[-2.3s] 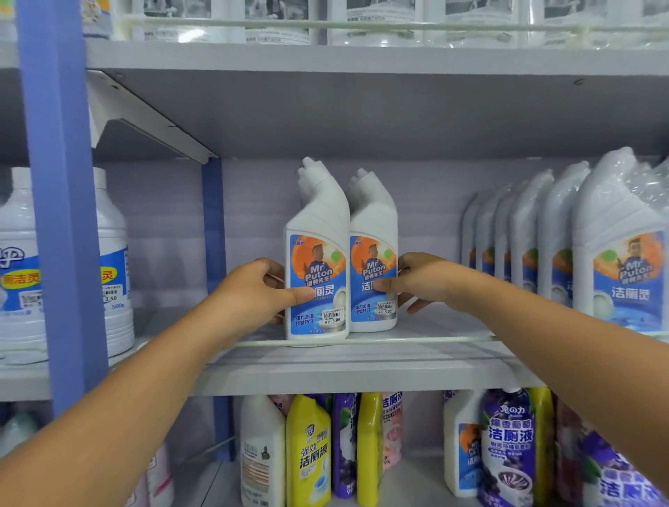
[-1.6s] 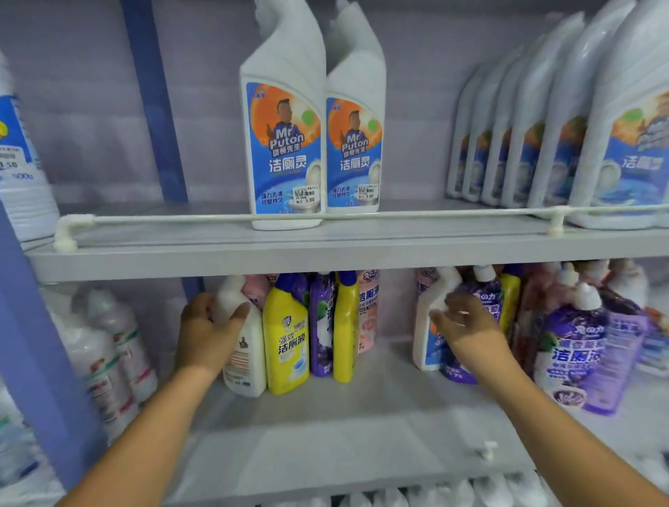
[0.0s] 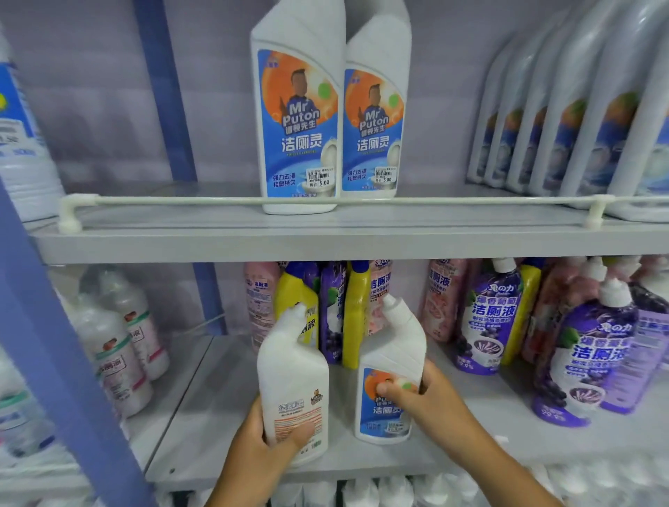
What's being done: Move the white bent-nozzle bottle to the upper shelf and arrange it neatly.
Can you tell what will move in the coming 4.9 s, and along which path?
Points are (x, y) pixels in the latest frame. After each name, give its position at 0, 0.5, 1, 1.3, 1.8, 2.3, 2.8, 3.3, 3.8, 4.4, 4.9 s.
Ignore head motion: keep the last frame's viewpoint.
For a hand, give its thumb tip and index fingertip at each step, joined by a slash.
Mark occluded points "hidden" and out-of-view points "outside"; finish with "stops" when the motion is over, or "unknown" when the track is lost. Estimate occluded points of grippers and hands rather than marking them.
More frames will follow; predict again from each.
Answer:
white bent-nozzle bottle: (293, 389) (294, 309) (295, 142) outside (297, 63) outside (328, 53) (310, 92) (301, 109) (294, 132) (298, 131)
white bent-nozzle bottle: (389, 376) (403, 295) (425, 166) (445, 43) (404, 102) (426, 89) (426, 89) (401, 108) (392, 118) (382, 126) (381, 126)

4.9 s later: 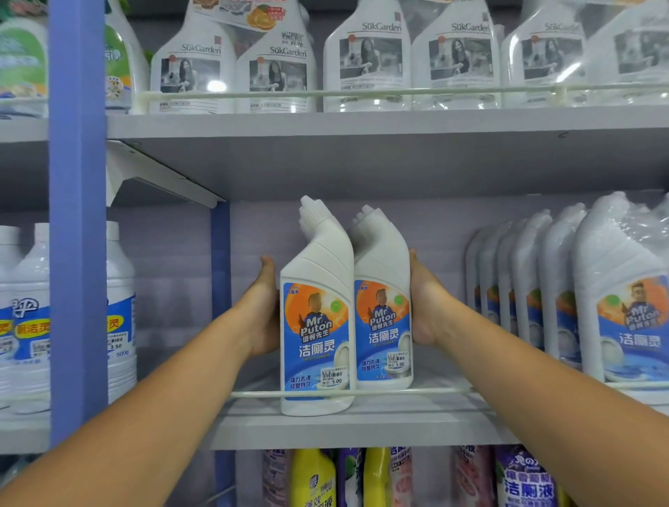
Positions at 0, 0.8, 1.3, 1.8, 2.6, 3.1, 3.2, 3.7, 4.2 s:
left hand: (273, 254)/(319, 293) (285, 248)/(323, 286) (285, 253)/(323, 289) (272, 246)/(313, 287) (269, 267)/(327, 296) (263, 269)/(323, 304) (270, 270)/(326, 301) (270, 278)/(314, 306) (272, 275)/(310, 309)
right hand: (408, 247)/(368, 278) (379, 245)/(374, 271) (376, 248)/(374, 275) (407, 245)/(372, 274) (417, 257)/(375, 281) (411, 257)/(408, 257) (365, 290)/(369, 293) (376, 291)/(397, 279) (390, 305)/(393, 302)

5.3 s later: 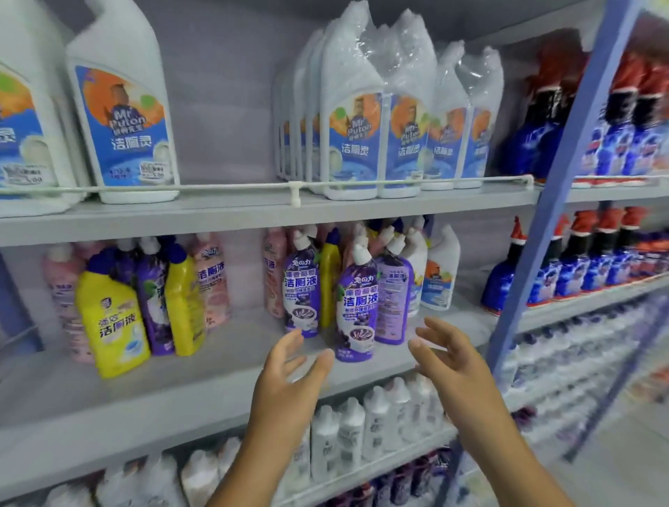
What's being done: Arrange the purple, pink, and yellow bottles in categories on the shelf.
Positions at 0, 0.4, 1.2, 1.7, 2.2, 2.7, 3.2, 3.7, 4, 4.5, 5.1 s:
white bent-nozzle bottle: (415, 272) (415, 272) (426, 270) (447, 293) (456, 307) (278, 347) (3, 141) outside (104, 65) (110, 74) (92, 96)
white bent-nozzle bottle: (441, 272) (441, 272) (444, 268) (466, 280) (470, 296) (345, 334) (227, 167) (220, 35) (219, 81) (219, 110) (220, 131)
left hand: (328, 348)/(305, 324) (445, 306)/(428, 289) (430, 253)/(406, 247) (452, 291)/(439, 272) (471, 306)/(450, 275) (296, 337)/(259, 298) (17, 93)/outside outside (128, 10)/outside (125, 15)/outside outside
right hand: (414, 338)/(422, 315) (464, 290)/(467, 281) (443, 260)/(449, 261) (463, 277)/(470, 276) (470, 300)/(477, 285) (343, 337)/(345, 306) (220, 132)/(219, 123) outside/(218, 9) (215, 37)/(217, 50) (211, 72)/(214, 89) outside

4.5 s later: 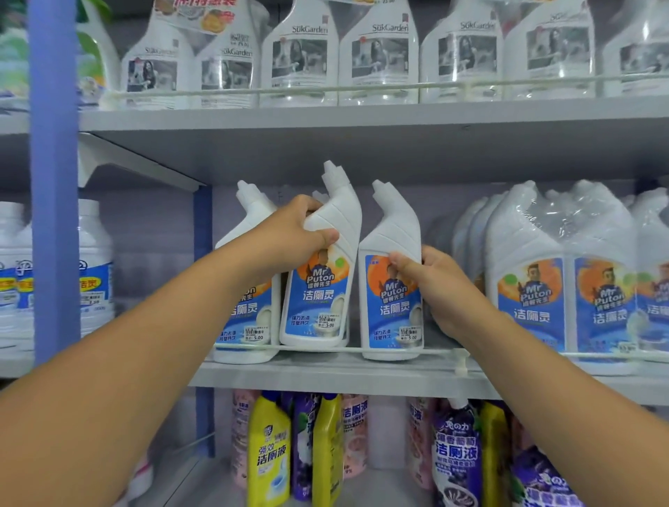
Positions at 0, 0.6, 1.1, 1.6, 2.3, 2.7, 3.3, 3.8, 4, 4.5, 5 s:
white bent-nozzle bottle: (249, 293) (249, 293) (242, 283) (241, 284) (244, 279) (237, 280) hidden hidden hidden hidden hidden
white bent-nozzle bottle: (322, 267) (310, 285) (312, 284) (322, 286) (320, 281) (315, 297) stops
white bent-nozzle bottle: (391, 280) (389, 296) stops
purple cleaner bottle: (544, 483) (544, 483) (544, 483) (544, 483) (544, 483) (544, 483) (544, 483) outside outside (487, 495) (356, 456)
purple cleaner bottle: (606, 488) (606, 488) (606, 488) (606, 488) (606, 488) (606, 488) (606, 488) (606, 488) (611, 505) outside (408, 457)
left hand: (338, 229)/(325, 212) (266, 219)/(271, 192) (241, 262)/(241, 262) (239, 266)/(244, 270) (234, 264)/(243, 280) (225, 354)/(204, 318) outside outside/(511, 489) outside outside/(471, 503) (367, 477)/(348, 460)
right hand: (388, 253)/(388, 263) (401, 191)/(405, 178) (309, 203)/(325, 211) (308, 201)/(327, 213) (307, 213)/(313, 226) (324, 249)/(345, 221) outside outside outside outside (398, 491)/(405, 468)

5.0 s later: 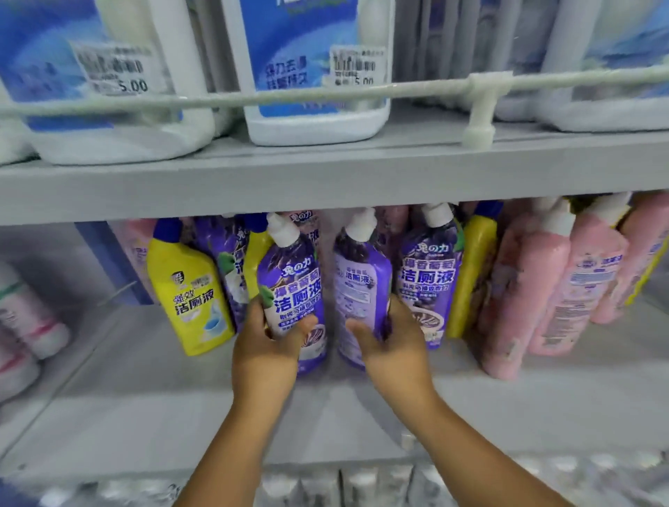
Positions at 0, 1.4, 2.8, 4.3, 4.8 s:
purple cleaner bottle: (292, 298) (327, 263) stops
purple cleaner bottle: (362, 293) (661, 244) stops
pink cleaner bottle: (526, 293) (518, 292) (382, 299) stops
pink cleaner bottle: (580, 280) (604, 279) (498, 294) stops
pink cleaner bottle: (632, 259) (632, 259) (634, 255) (562, 273) (562, 273)
yellow bottle with blue cap: (627, 237) (627, 237) (603, 251) (565, 321) (584, 322)
yellow bottle with blue cap: outside outside outside (658, 254) outside
left hand: (312, 315)/(288, 299) (548, 318)/(500, 296) (619, 260)/(604, 237) (558, 347)/(579, 308) (614, 343)/(566, 306)
right hand: (352, 323)/(361, 300) (574, 315)/(593, 285) (620, 251)/(639, 236) (639, 247)/(659, 236) (661, 349)/outside

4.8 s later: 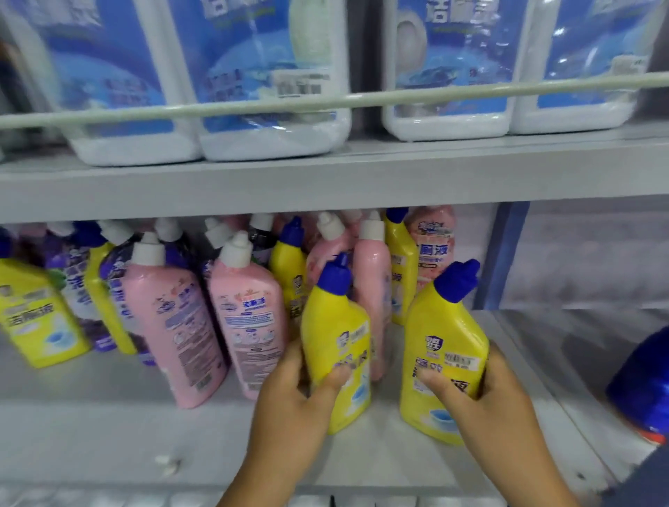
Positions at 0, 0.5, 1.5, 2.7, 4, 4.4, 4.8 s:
pink cleaner bottle: (249, 319) (249, 319) (249, 319) (249, 319) (217, 317) (204, 316) (183, 315)
pink cleaner bottle: (372, 293) (372, 293) (372, 293) (365, 305) (386, 295) stops
yellow bottle with blue cap: (336, 350) (77, 387) (35, 313) stops
yellow bottle with blue cap: (443, 358) (168, 374) (85, 333) (120, 326) stops
yellow bottle with blue cap: (400, 267) hidden hidden (416, 286) (58, 350) (78, 334) (77, 346)
left hand: (353, 373)/(333, 333) (97, 429)/(97, 380) (85, 394)/(56, 373) (373, 316)/(357, 305) (59, 372)/(29, 345) (72, 354)/(48, 332) (157, 368)/(146, 339)
right hand: (420, 382)/(441, 348) (154, 499)/(217, 364) (95, 393)/(131, 383) (406, 291)/(414, 286) (249, 353)/(260, 314) (243, 358)/(261, 320) (313, 331)/(318, 317)

